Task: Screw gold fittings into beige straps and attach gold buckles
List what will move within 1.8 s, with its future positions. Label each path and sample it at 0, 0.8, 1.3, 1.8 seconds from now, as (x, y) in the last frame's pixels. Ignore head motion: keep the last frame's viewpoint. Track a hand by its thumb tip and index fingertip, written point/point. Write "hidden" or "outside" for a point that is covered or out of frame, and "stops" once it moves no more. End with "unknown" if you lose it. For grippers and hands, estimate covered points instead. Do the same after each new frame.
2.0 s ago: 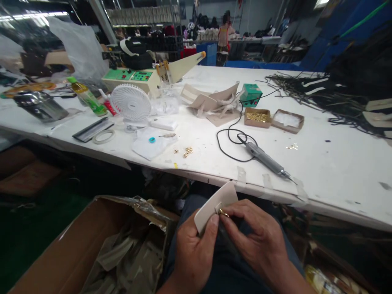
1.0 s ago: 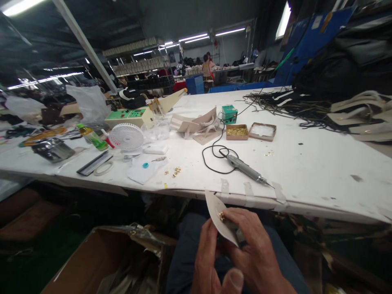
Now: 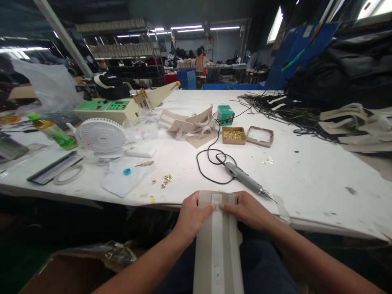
beige panel with strap: (217, 243) (212, 231) (215, 222) (218, 213)
left hand: (215, 205)/(213, 200) (211, 198)/(215, 191) stops
right hand: (221, 206)/(225, 214) (219, 197)/(222, 198) (266, 169)/(263, 171) (277, 160)/(274, 158)

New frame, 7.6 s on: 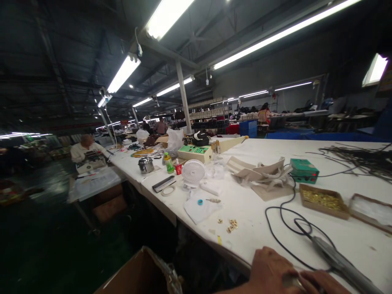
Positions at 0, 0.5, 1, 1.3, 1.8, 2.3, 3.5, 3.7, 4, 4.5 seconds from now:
beige panel with strap: hidden (310, 280) outside outside outside outside hidden hidden outside outside
gray electric screwdriver: (343, 266) (346, 257) (350, 246) (352, 239) (346, 242) (352, 245) (311, 251) (306, 251) (303, 238) (338, 264)
left hand: outside/(301, 277) outside/(300, 279) outside/(303, 280) (304, 281)/(302, 268) (305, 280)/(304, 268) (306, 281)/(303, 268) outside/(295, 274) outside/(295, 271) outside/(301, 278) (306, 287)/(302, 274)

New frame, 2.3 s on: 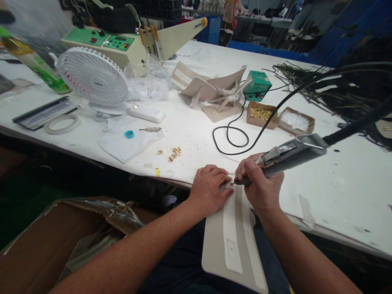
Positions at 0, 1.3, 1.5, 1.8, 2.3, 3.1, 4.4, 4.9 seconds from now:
beige panel with strap: (232, 237) hidden hidden (234, 196) (236, 224) outside (152, 279) (155, 285)
gray electric screwdriver: (283, 158) (241, 166) (236, 167) (237, 157) (252, 166) (260, 172) stops
left hand: (232, 191)/(232, 182) (227, 198)/(223, 182) (226, 196)/(223, 181) (229, 200)/(228, 187) (231, 196)/(231, 187) outside (125, 272)/(151, 240) (127, 280)/(148, 241)

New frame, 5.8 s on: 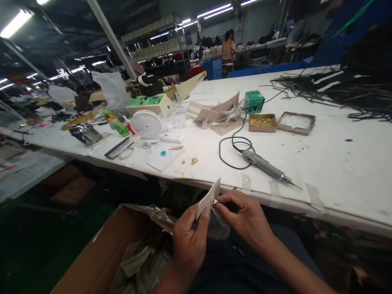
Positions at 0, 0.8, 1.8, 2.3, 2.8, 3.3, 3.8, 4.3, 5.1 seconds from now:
beige panel with strap: (208, 200) (218, 206) (232, 214) (231, 206) (230, 201) (232, 193) (234, 187) (235, 186) (235, 183)
gold buckle: (215, 202) (223, 203) hidden hidden hidden hidden hidden hidden hidden
small gold fitting: hidden hidden (235, 235) (233, 223) (231, 220) hidden hidden hidden hidden
left hand: (207, 210)/(209, 206) (221, 223)/(218, 204) (228, 184)/(223, 173) (227, 178)/(227, 172) (226, 175)/(229, 164) (229, 175)/(230, 171) stops
right hand: (218, 203)/(217, 207) (228, 207)/(221, 207) (231, 184)/(228, 187) (233, 175)/(237, 182) (233, 174)/(234, 176) (236, 172)/(235, 170) (352, 158)/(351, 157) (356, 156)/(349, 158) (309, 141)/(304, 143)

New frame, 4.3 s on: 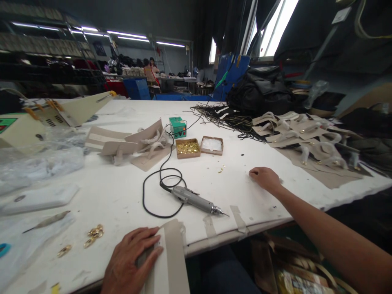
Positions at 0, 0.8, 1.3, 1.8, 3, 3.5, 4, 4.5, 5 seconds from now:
right hand: (252, 173)/(250, 175) (226, 166)/(224, 168) (227, 168)/(226, 170) (227, 169)/(226, 171) (228, 164)/(226, 165) (224, 165)/(223, 168) (225, 167)/(222, 168) (229, 168)/(227, 171) (235, 182)/(233, 184)

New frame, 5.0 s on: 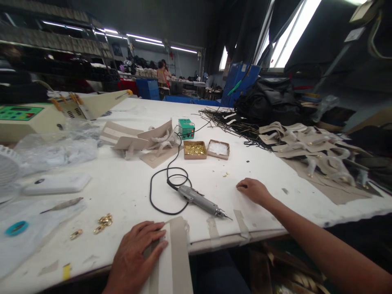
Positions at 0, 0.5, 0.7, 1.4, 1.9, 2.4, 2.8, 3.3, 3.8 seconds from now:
beige panel with strap: (173, 261) outside outside outside outside outside outside outside outside
gray electric screwdriver: (201, 201) (201, 201) (201, 201) (201, 201) (201, 201) (201, 201) (201, 201) (200, 202) (175, 205)
left hand: (165, 242)/(164, 232) (164, 249)/(166, 241) (166, 251)/(166, 242) (169, 250)/(167, 241) (168, 250)/(165, 240) (167, 250)/(166, 238) (169, 254)/(169, 240) stops
right hand: (240, 187)/(238, 188) (240, 188)/(241, 191) (239, 189)/(240, 190) (164, 244)/(166, 252) (164, 242)/(166, 247) (163, 243)/(170, 244) (171, 229)/(175, 228) (196, 203)/(197, 202) (143, 221)/(160, 223)

